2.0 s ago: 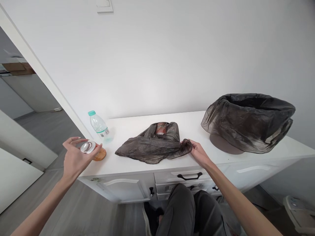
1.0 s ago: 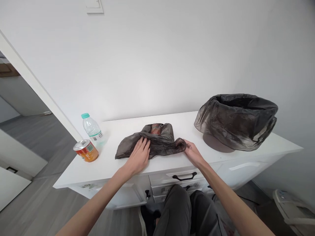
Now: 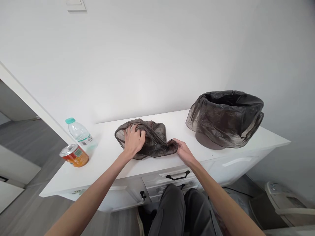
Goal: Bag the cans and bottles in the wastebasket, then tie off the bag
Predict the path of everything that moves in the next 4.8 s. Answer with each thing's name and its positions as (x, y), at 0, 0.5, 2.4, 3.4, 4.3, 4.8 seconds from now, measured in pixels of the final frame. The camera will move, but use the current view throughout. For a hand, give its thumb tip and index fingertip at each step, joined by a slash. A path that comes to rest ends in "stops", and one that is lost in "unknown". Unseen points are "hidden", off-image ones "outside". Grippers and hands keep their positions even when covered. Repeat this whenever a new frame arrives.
clear bottle with teal cap: hidden hidden hidden (154, 150) (93, 150) (84, 150)
loose black plastic bag: (147, 139) (149, 137) (143, 148) (143, 149) (145, 153) (143, 153)
left hand: (141, 133)/(143, 136) (148, 134)/(143, 131) unknown

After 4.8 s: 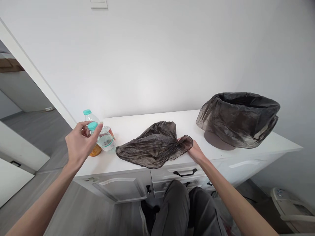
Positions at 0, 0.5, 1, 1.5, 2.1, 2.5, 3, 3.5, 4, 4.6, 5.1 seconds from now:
loose black plastic bag: (155, 146) (155, 145) (162, 144) (166, 150) (165, 163) (161, 155) (163, 156) (164, 151) (166, 148) (172, 159) (161, 152)
left hand: (101, 126)/(94, 124) (101, 125)/(87, 117) (135, 147)/(135, 137) (138, 154)/(142, 151) (150, 155)/(153, 157) (146, 149)/(151, 145) (151, 178)/(158, 157) (140, 157)/(138, 166) (157, 142)/(160, 131) (163, 154)/(168, 147) unknown
right hand: (179, 142)/(177, 142) (180, 141)/(177, 142) (188, 139)/(186, 141) (198, 146)/(188, 140) (182, 140)/(176, 135) (172, 149)/(174, 139) (184, 159)/(180, 143) (202, 158)/(196, 156) (189, 143)/(191, 149) (192, 164)/(193, 166) (164, 136)/(163, 139)

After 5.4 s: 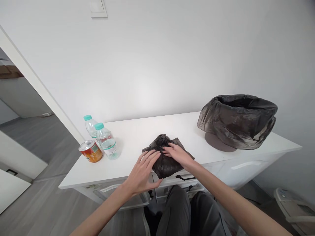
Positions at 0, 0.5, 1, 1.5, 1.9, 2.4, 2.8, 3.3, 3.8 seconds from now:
loose black plastic bag: (165, 157) (172, 160) (177, 154) (167, 147) (161, 141) (164, 121) (176, 116) stops
left hand: (158, 174)/(160, 155) (154, 163)/(158, 164) (169, 162)/(170, 150) (162, 161)/(164, 150) (150, 153)/(151, 145) (150, 155)/(150, 148) (151, 157)/(151, 149) stops
right hand: (165, 146)/(164, 143) (180, 164)/(175, 159) (172, 149)/(170, 141) (174, 148)/(171, 141) (159, 159)/(159, 149) (164, 147)/(166, 138) (179, 133)/(180, 128) (178, 138)/(181, 131) (174, 146)/(176, 138)

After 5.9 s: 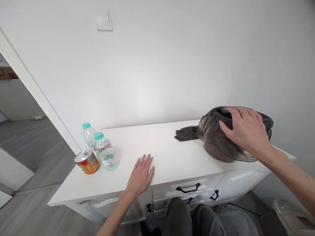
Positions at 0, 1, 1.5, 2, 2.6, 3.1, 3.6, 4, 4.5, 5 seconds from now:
wastebasket with black liner: (232, 135) (221, 133) stops
right hand: (220, 121)/(222, 111) (195, 148)/(191, 144) (181, 155)/(179, 155) stops

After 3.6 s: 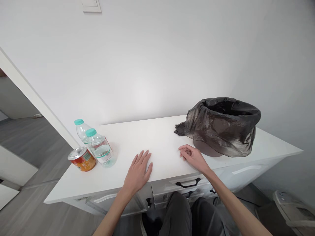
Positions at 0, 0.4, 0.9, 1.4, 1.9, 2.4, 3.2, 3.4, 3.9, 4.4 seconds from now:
clear bottle with teal cap: (101, 148) (101, 148) (101, 148) (101, 148) (101, 148) (101, 148) (130, 142) (137, 141) (161, 138) (166, 140)
left hand: (152, 165)/(152, 155) (152, 165)/(152, 154) (152, 165)/(152, 154) (152, 165)/(152, 155) (151, 166)/(152, 155) (100, 147)/(88, 138) unknown

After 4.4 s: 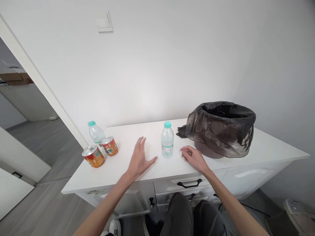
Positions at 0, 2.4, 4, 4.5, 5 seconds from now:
wide orange can: (94, 157) hidden (151, 139) stops
clear bottle with teal cap: (97, 135) (97, 135) (97, 135) (98, 137) (122, 141)

